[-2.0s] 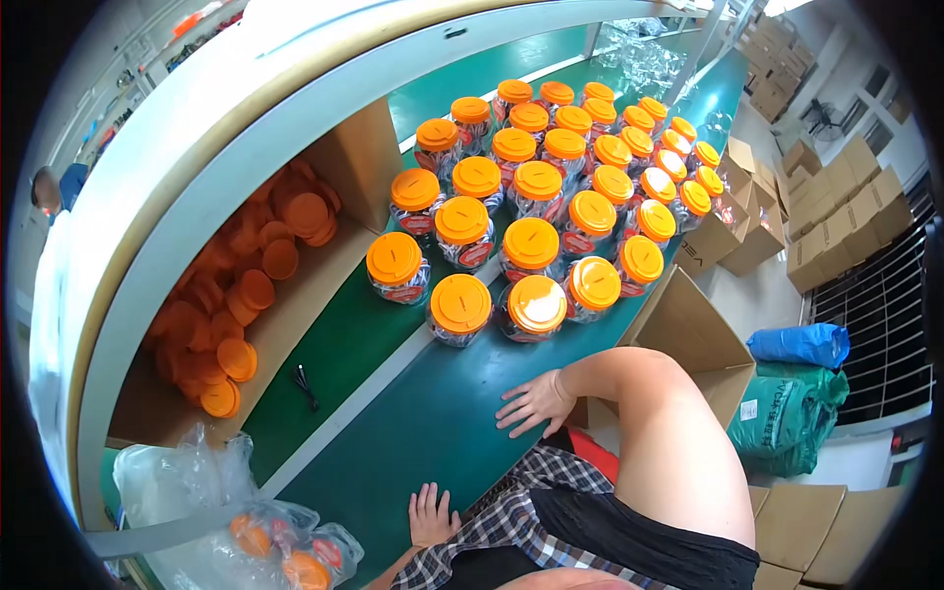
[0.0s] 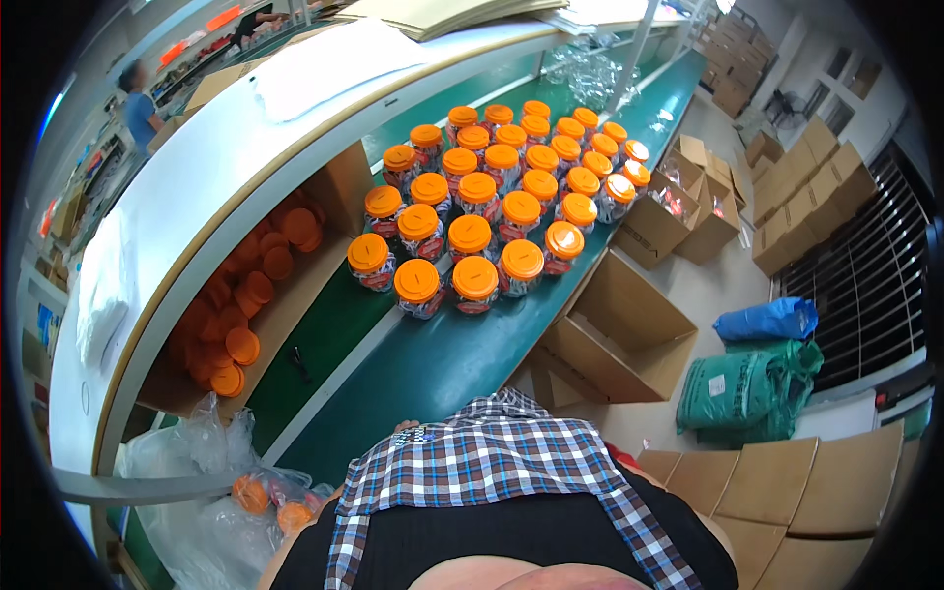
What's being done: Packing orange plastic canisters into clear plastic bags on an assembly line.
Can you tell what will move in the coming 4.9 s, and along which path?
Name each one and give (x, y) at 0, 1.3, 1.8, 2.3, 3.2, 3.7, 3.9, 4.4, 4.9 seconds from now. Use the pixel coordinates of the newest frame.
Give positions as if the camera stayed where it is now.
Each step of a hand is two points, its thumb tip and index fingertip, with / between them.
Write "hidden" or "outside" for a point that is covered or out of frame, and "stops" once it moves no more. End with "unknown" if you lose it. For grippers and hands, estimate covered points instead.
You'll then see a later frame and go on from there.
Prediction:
clear plastic bag: (336, 66) (336, 66) (336, 66) (323, 73) (300, 86) (351, 86) (369, 232) (439, 294) (447, 305)
left hand: (324, 489)/(324, 484) (424, 439)/(420, 438) (422, 447)/(420, 444) (433, 423)/(420, 420) (480, 503)/(474, 488) (418, 430)/(409, 421) (412, 345)/(408, 323) (450, 327)/(453, 323) (468, 330)/(467, 326)
right hand: (565, 448)/(567, 444) (591, 464)/(588, 461) (577, 405)/(576, 401) (586, 310)/(586, 313) (331, 61)/(332, 64) (387, 90)/(382, 90) (428, 278)/(418, 273) (473, 338)/(469, 334) (503, 335)/(500, 328)

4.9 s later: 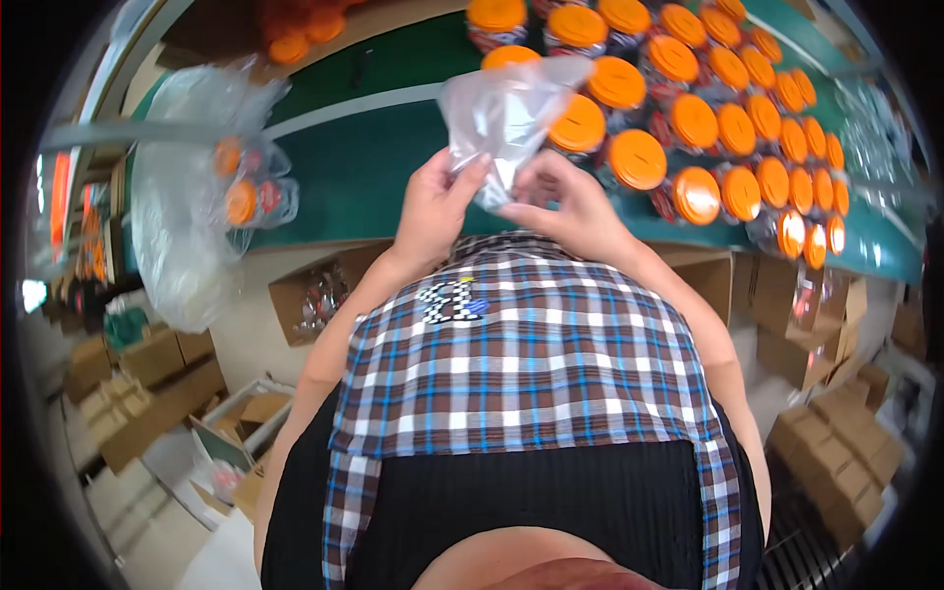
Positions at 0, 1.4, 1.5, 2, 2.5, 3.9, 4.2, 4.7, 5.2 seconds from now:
open cardboard box: (699, 280) (699, 280) (699, 280) (726, 399) (751, 404) (664, 330) stops
clear plastic bag: (504, 121) (527, 182) (523, 187) (500, 175) (597, 239) (578, 255) (527, 251) (502, 262) (539, 243)
left hand: (481, 165)/(489, 160) (508, 216)/(504, 213) (504, 217)/(501, 214) (491, 208)/(482, 198) (593, 297)/(586, 282) (570, 295)/(569, 274) (503, 292)/(509, 284) (471, 294)/(470, 298) (555, 268)/(547, 288)
right hand: (512, 208)/(517, 198) (615, 305)/(643, 310) (629, 320)/(652, 326) (689, 380)/(686, 381) (711, 371)/(712, 373) (596, 275)/(594, 260) (538, 266)/(537, 251) (535, 267)/(523, 244) (584, 270)/(575, 255)

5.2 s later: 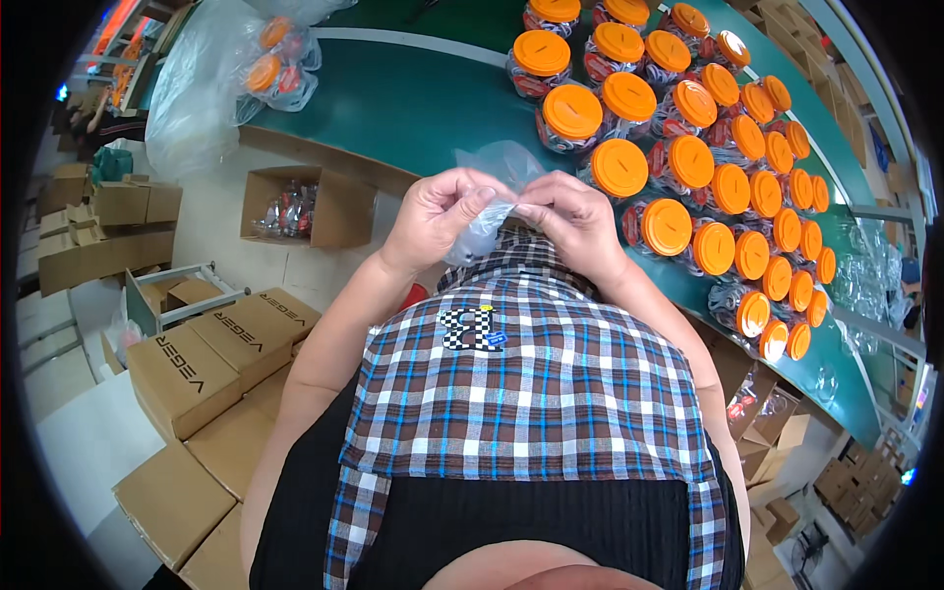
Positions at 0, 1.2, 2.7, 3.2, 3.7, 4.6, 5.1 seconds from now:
orange-lidded canister: (538, 62) (527, 55) (418, 117) (424, 110) (458, 96) (443, 119) (454, 131)
clear plastic bag: (494, 199) (483, 123) (419, 120) (418, 120) (451, 113) (445, 140) (455, 137)
left hand: (489, 196)/(474, 212) (473, 86)/(479, 92) (415, 85)/(421, 87) (407, 102)/(409, 100) (434, 86)/(438, 87) (432, 106)/(437, 102) (429, 126)/(432, 121)
right hand: (520, 222)/(516, 199) (537, 87)/(562, 43) (463, 151)/(467, 151) (452, 150)/(460, 145) (470, 136)/(475, 135) (483, 124)/(489, 120) (486, 155)/(497, 149)

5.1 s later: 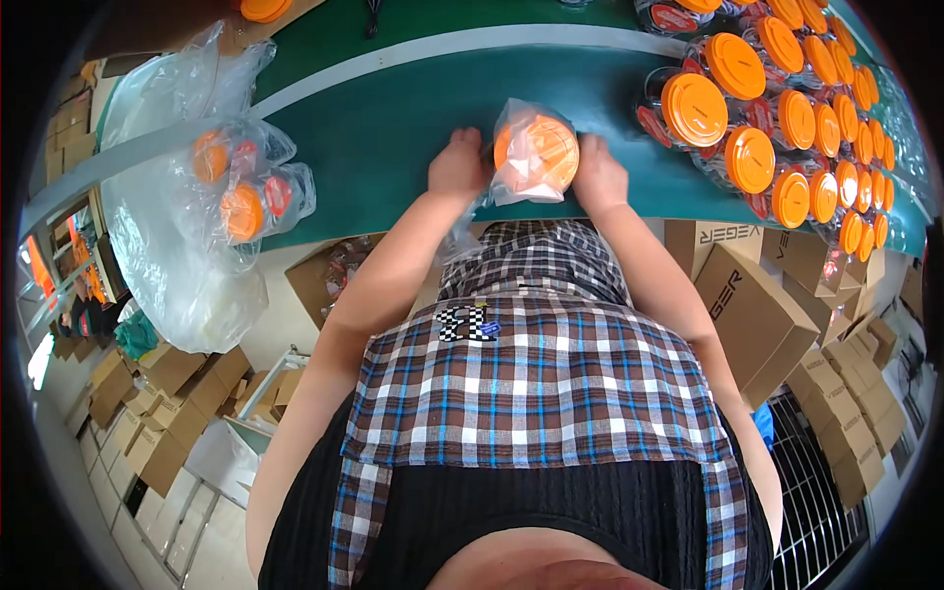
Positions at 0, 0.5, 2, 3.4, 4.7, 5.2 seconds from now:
orange-lidded canister: (534, 153) (539, 157) (372, 118) (250, 131) stops
orange-lidded canister: (684, 111) (684, 111) (684, 111) (684, 111) (605, 131) (562, 154)
clear plastic bag: (531, 153) (538, 146) (370, 114) (276, 123) stops
clear plastic bag: (459, 236) (459, 236) (459, 236) (459, 236) (413, 186) (496, 239)
left hand: (487, 150)/(484, 141) (494, 157)/(495, 133) (218, 210)/(202, 212) (282, 231)/(258, 219) (401, 164)/(408, 131) (478, 207)/(467, 160)
right hand: (574, 158)/(579, 142) (576, 156)/(569, 128) (414, 138)/(398, 109) (318, 190)/(309, 167) (594, 143)/(604, 87) (528, 225)/(493, 225)

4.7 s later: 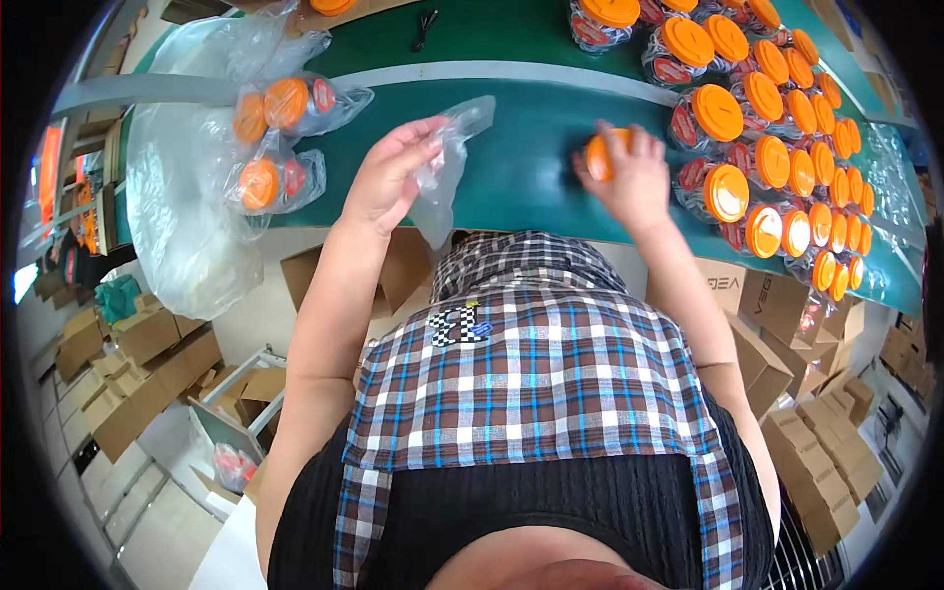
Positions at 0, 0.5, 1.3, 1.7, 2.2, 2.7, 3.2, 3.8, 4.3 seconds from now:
orange-lidded canister: (605, 158) (568, 161) (568, 161) (568, 161) (568, 161) (568, 161) (568, 161) (568, 161) (572, 175)
clear plastic bag: (447, 162) (521, 216) (519, 251) (540, 199) (501, 156) (545, 241) (564, 228) (535, 186) (541, 170)
left hand: (437, 147)/(447, 125) (499, 182)/(496, 147) (455, 176)/(452, 135) (503, 191)/(528, 165) (389, 66)/(435, 61) (505, 199)/(522, 198) (511, 200)/(526, 189) (524, 176)/(519, 159) (511, 160)/(508, 143)
right hand: (594, 168)/(608, 121) (536, 204)/(511, 192) (601, 217)/(597, 211) (591, 114)/(581, 112) (577, 69)/(563, 64) (586, 195)/(575, 194) (611, 146)/(603, 150) (583, 137)/(581, 143) (581, 154)/(581, 143)

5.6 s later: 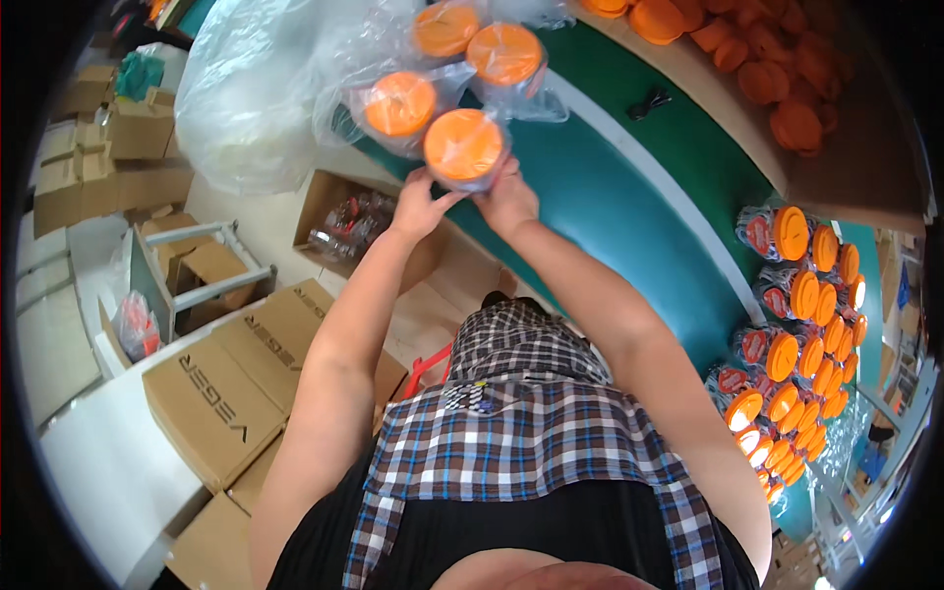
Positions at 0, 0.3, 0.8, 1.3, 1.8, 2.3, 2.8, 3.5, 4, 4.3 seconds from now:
orange-lidded canister: (468, 150) (441, 142) (453, 137) stops
clear plastic bag: hidden hidden hidden hidden hidden (784, 461) (727, 400) (675, 355) (681, 369) (694, 372)
left hand: (460, 198)/(445, 172) (441, 198)/(428, 185) (464, 262)/(471, 245) (675, 342)/(704, 320) unknown
right hand: (475, 194)/(507, 158) (494, 192)/(507, 172) unknown

